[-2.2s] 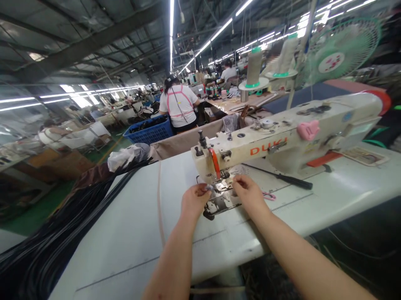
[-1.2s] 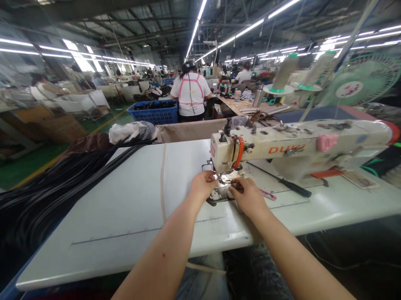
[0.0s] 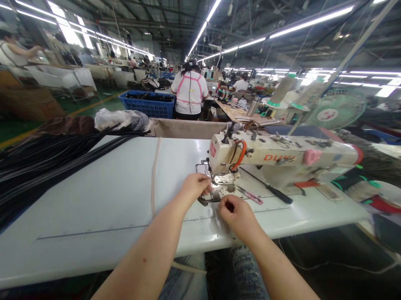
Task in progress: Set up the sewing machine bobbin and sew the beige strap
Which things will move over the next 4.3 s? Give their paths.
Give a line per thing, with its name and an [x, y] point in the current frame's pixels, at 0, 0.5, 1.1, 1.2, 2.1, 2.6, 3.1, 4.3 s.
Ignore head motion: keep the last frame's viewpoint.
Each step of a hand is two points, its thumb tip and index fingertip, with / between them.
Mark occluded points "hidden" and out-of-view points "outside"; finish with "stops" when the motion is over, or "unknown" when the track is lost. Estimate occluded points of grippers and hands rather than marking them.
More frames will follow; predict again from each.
left hand: [213, 181]/[212, 182] [213, 188]/[217, 189] [211, 193]/[215, 196] [211, 192]/[215, 195] [207, 185]/[212, 186] [207, 189]/[211, 191] [210, 198]/[210, 200] [212, 207]/[217, 210]
right hand: [222, 205]/[222, 209] [240, 193]/[242, 198] [220, 190]/[227, 170] [222, 187]/[228, 170] [221, 196]/[220, 185] [223, 201]/[219, 182] [221, 200]/[220, 179] [254, 198]/[249, 199]

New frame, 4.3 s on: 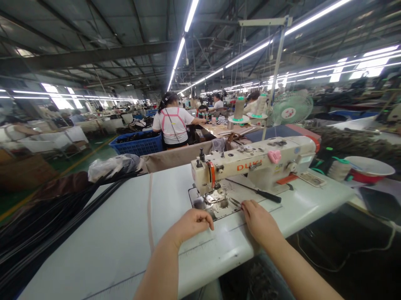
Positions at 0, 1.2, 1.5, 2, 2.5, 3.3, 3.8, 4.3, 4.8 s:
pink-handled thread snips: [240, 206] [220, 193] [217, 194] [219, 194] [221, 194] [225, 194] [226, 193] [227, 192] [233, 198]
left hand: [206, 228]/[212, 230] [215, 242]/[216, 245] [214, 239]/[215, 241] [212, 238]/[215, 241] [213, 238]/[215, 241] [209, 220]/[211, 222] [209, 221]/[211, 223] [208, 235]/[212, 241] [207, 245]/[216, 252]
right hand: [244, 206]/[241, 209] [226, 200]/[227, 205] [227, 202]/[224, 204] [222, 198]/[223, 204] [220, 197]/[222, 204] [223, 196]/[222, 198] [225, 195]/[220, 202] [227, 194]/[221, 202] [228, 197]/[225, 205]

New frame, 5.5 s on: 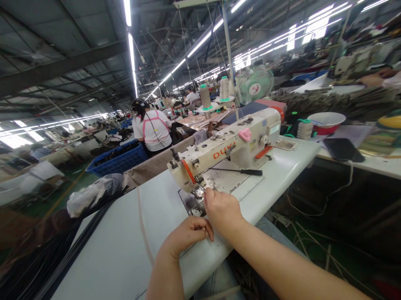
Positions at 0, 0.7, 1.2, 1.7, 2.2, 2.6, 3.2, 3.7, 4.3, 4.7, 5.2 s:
pink-handled thread snips: [205, 188] [204, 186] [208, 186] [205, 184] [208, 184] [208, 183] [209, 182] [216, 182] [214, 179] [212, 180] [209, 180]
left hand: [204, 238]/[212, 241] [206, 237]/[212, 240] [206, 224]/[207, 226] [199, 220]/[204, 222] [198, 216]/[202, 217] [194, 203]/[195, 195] [201, 184]/[198, 176] [201, 184]/[202, 182] [200, 185]/[202, 182] [200, 185]/[202, 181] [194, 193]/[195, 191]
right hand: [208, 194]/[209, 199] [205, 190]/[207, 194] [206, 187]/[206, 190] [204, 185]/[204, 193] [206, 182]/[210, 190] [210, 182]/[214, 189] [212, 181]/[214, 188] [213, 184]/[218, 189] [208, 178]/[199, 180] [209, 179]/[204, 182] [211, 177]/[207, 178]

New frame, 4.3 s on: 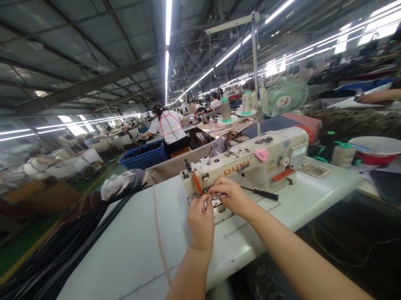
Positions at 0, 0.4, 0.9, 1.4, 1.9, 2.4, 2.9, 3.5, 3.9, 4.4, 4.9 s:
pink-handled thread snips: [221, 196] [219, 196] [217, 195] [216, 196] [217, 199] [216, 204] [217, 203] [218, 196] [218, 199] [218, 204] [221, 205]
left hand: [207, 199]/[210, 197] [207, 199]/[210, 195] [200, 206]/[201, 204] [193, 225]/[192, 219] [193, 237]/[195, 232] [194, 242]/[196, 236] [191, 242]/[194, 238] [191, 244]/[194, 239] [193, 247]/[196, 241] [193, 251]/[196, 245] [192, 254]/[196, 248]
right hand: [216, 193]/[207, 194] [217, 194]/[211, 196] [219, 193]/[215, 193] [217, 192]/[214, 193] [215, 191]/[213, 192] stops

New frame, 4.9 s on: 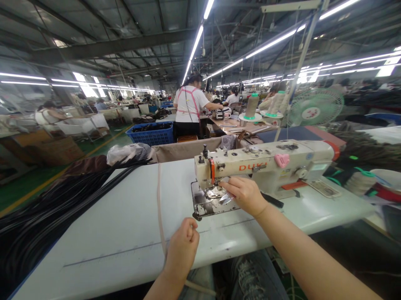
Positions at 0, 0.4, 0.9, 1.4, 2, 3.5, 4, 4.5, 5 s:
pink-handled thread snips: [229, 197] [230, 194] [231, 191] [236, 202] [228, 220] [235, 210] [220, 205] [238, 208] [238, 204]
left hand: [189, 233]/[194, 230] [187, 235]/[191, 232] [183, 240]/[188, 237] [170, 230]/[172, 228] [164, 221]/[162, 222] [167, 236]/[171, 233] [167, 236]/[170, 234] [168, 228]/[169, 223] [184, 238]/[188, 240]
right hand: [228, 186]/[220, 184] [229, 185]/[219, 184] [234, 189]/[220, 185] [231, 199]/[223, 197] [225, 219]/[218, 218] [226, 208]/[225, 209] [217, 204]/[217, 212] [233, 210]/[235, 209] [237, 206]/[239, 200]

